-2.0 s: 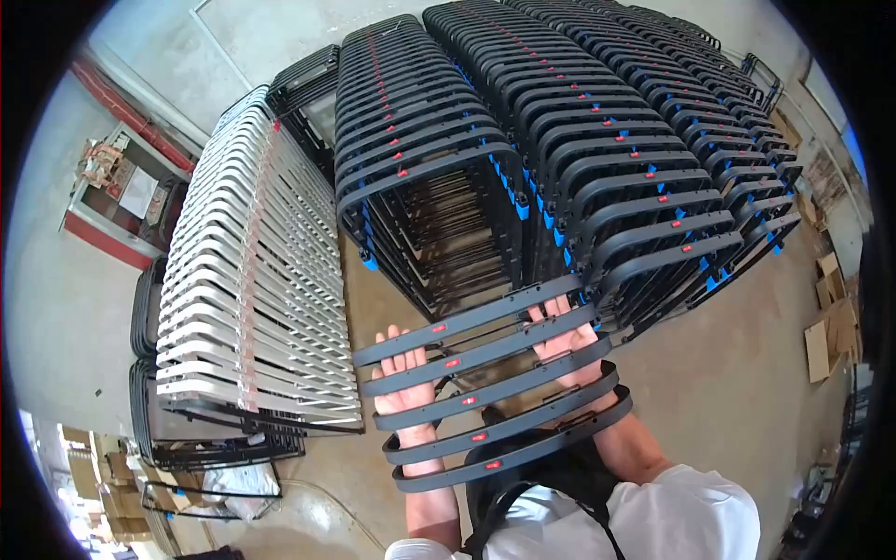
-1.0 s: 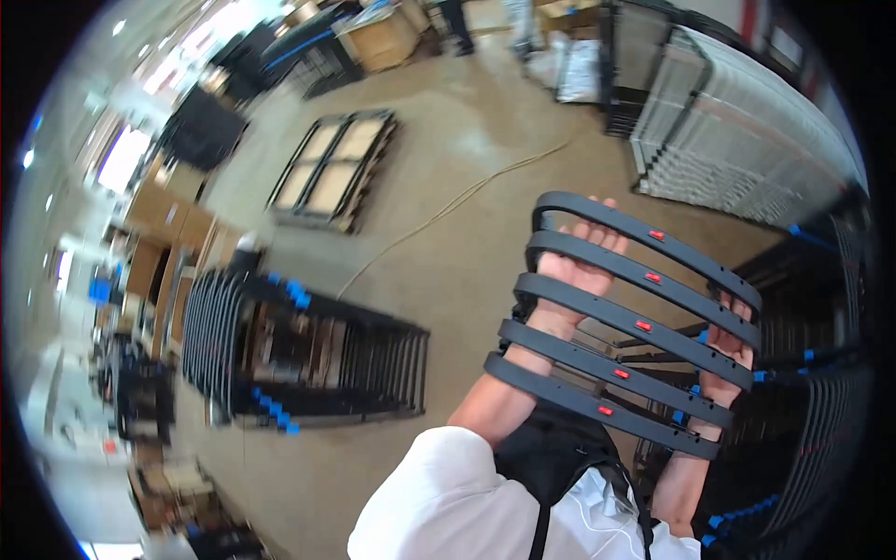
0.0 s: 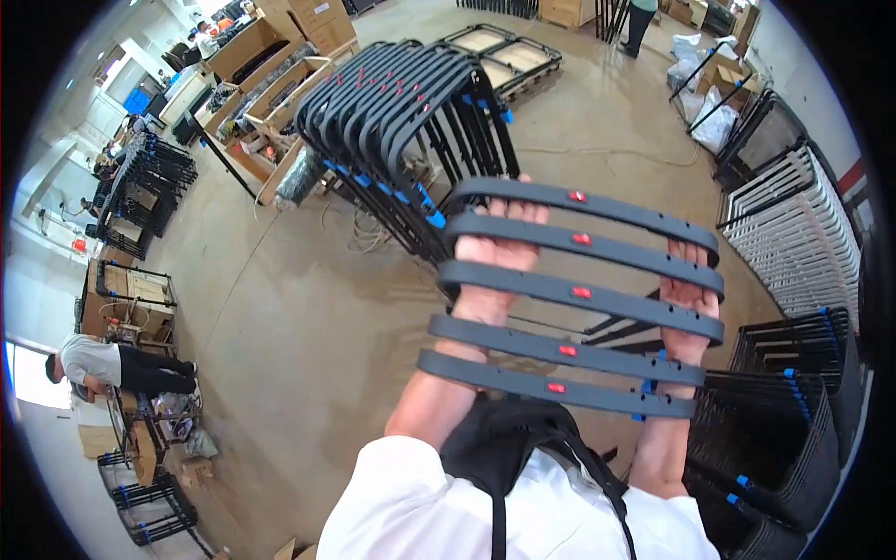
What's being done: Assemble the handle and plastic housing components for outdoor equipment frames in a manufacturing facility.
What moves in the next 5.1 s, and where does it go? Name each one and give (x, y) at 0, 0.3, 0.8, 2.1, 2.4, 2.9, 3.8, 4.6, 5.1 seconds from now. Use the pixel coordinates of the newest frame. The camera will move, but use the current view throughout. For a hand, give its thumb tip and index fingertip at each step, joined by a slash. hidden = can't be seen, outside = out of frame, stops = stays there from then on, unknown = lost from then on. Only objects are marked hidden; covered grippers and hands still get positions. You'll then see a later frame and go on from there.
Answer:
bunch of five dark gray U-shaped frames: (577, 293) (474, 293) (366, 270) (375, 221) (379, 207) (367, 189) (360, 181) (369, 178) (369, 176)
left hand: (480, 204)/(510, 176) (362, 213)/(387, 187) (282, 201)/(302, 183) (327, 158)/(343, 156) (327, 149)/(338, 150) (284, 192)/(302, 184) (285, 180)/(298, 176) (287, 164)/(305, 160) (289, 163)/(306, 159)
right hand: (713, 279)/(700, 244) (606, 268)/(590, 234) (441, 247)/(434, 217) (418, 199)/(411, 183) (414, 191)/(404, 186) (365, 211)/(366, 206) (356, 228)/(368, 211) (373, 214)/(379, 203) (363, 214)/(365, 205)

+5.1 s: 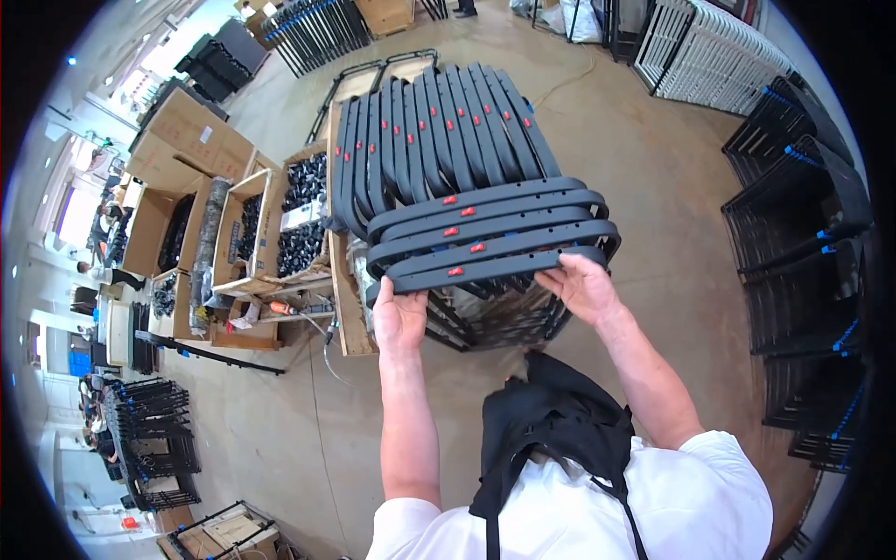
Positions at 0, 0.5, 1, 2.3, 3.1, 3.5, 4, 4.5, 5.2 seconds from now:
bunch of five dark gray U-shaped frames: (483, 231) (508, 232) (480, 237) stops
bunch of five dark gray U-shaped frames: hidden hidden (834, 169) (837, 163) hidden hidden (827, 125) (817, 169) (842, 292)
left hand: (379, 278)/(394, 260) (405, 287)/(411, 273) (508, 359)/(493, 346) (781, 155)/(782, 166) (801, 143)/(810, 153) (792, 139)/(800, 149) (777, 112)/(784, 119) (757, 137)/(763, 129) (762, 292)/(758, 250)
right hand: (565, 257)/(549, 249) (654, 293)/(641, 292) (680, 314)/(672, 312) (817, 220)/(817, 218) (831, 226)/(833, 217) (824, 224)/(826, 215) (824, 206)/(823, 193) (817, 193)/(811, 176) (805, 207)/(795, 193)

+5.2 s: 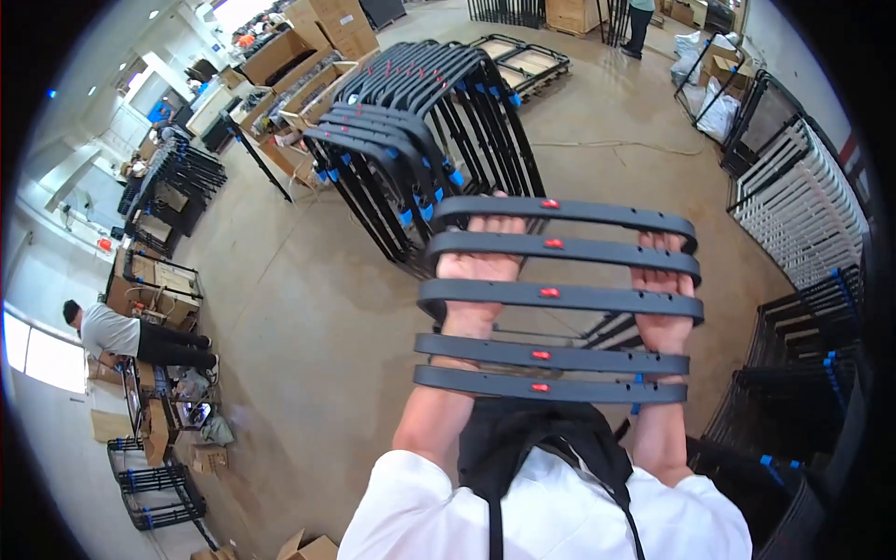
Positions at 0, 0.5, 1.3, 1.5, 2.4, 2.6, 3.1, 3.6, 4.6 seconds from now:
bunch of five dark gray U-shaped frames: (557, 295) (402, 272) (365, 227) (367, 215) (384, 204) (386, 206) (372, 196) stops
left hand: (459, 230)/(491, 201) (299, 222)/(321, 199) (295, 174)/(310, 162) (305, 166)/(323, 156) (337, 153)/(347, 154) (343, 160)/(355, 163) (298, 183)/(311, 173) (308, 174)/(321, 164) (303, 172)/(325, 174)
right hand: (688, 272)/(670, 238) (477, 235)/(459, 207) (391, 202)/(385, 179) (394, 192)/(389, 172) (397, 186)/(392, 178) (392, 182)/(388, 175) (376, 211)/(375, 197) (385, 204)/(387, 193) (379, 214)/(372, 212)

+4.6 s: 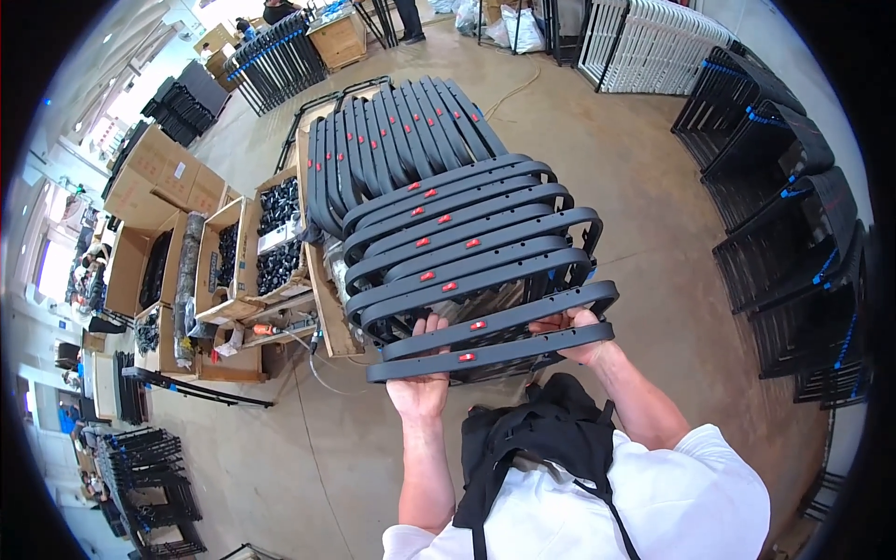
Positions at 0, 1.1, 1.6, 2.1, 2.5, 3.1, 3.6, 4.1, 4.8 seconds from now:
bunch of five dark gray U-shaped frames: (479, 297) (481, 282) (479, 286) (494, 303) (580, 248) stops
left hand: (391, 347)/(420, 323) (403, 342)/(420, 338) (404, 346)/(422, 339) (351, 340)/(370, 328) (476, 363)/(483, 369) (574, 308)/(565, 315) (644, 226)/(642, 234) (757, 222)/(756, 235) (782, 196)/(792, 205)
right hand: (557, 295)/(540, 304) (561, 306)/(540, 306) (562, 300)/(542, 309) (485, 334)/(473, 344) (616, 345)/(604, 350) (669, 342)/(660, 346) (761, 298)/(754, 298) (819, 289)/(820, 282) (814, 296)/(817, 286)

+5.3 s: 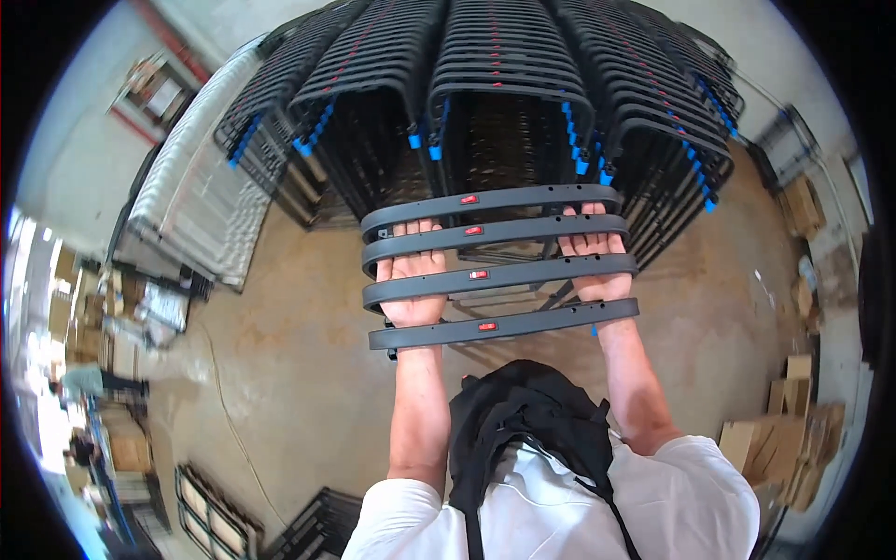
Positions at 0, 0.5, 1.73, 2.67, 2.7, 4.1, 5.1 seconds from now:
bunch of four dark gray U-shaped frames: (496, 256) outside outside hidden hidden outside outside
single dark gray U-shaped frame with blue clips: (501, 325) (597, 485) outside outside outside outside outside
left hand: (385, 253)/(404, 215) (465, 537)/(450, 507) outside outside outside outside outside

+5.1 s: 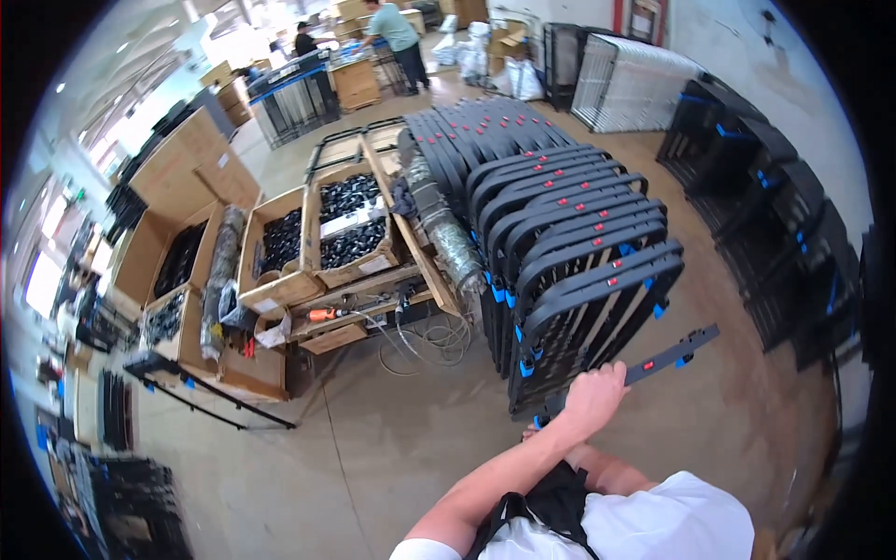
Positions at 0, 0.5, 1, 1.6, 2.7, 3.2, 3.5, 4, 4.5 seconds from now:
single dark gray U-shaped frame with blue clips: (633, 372) (614, 398) (569, 464) (435, 258) (272, 269) (316, 284) (309, 262) (310, 240) (299, 216)
black pneumatic rivet gun with air hose: (405, 298) (405, 298) (405, 298) (405, 298) (405, 298) (405, 298) (395, 312) (403, 315) (423, 230)
left hand: (626, 390)/(611, 379) (587, 399)/(579, 380) (523, 393)/(525, 374) (330, 274)/(330, 274) (207, 330)/(206, 330) (202, 330)/(196, 328) (219, 296)/(222, 296) (323, 256)/(331, 257) (420, 196)/(435, 207)
right hand: (565, 406)/(557, 410) (531, 406)/(523, 404) (491, 411)/(486, 410) (501, 410)/(489, 405) (361, 287)/(361, 289) (377, 311)/(385, 312) (399, 312)/(418, 312) (402, 323)/(414, 319) (410, 238)/(428, 246)

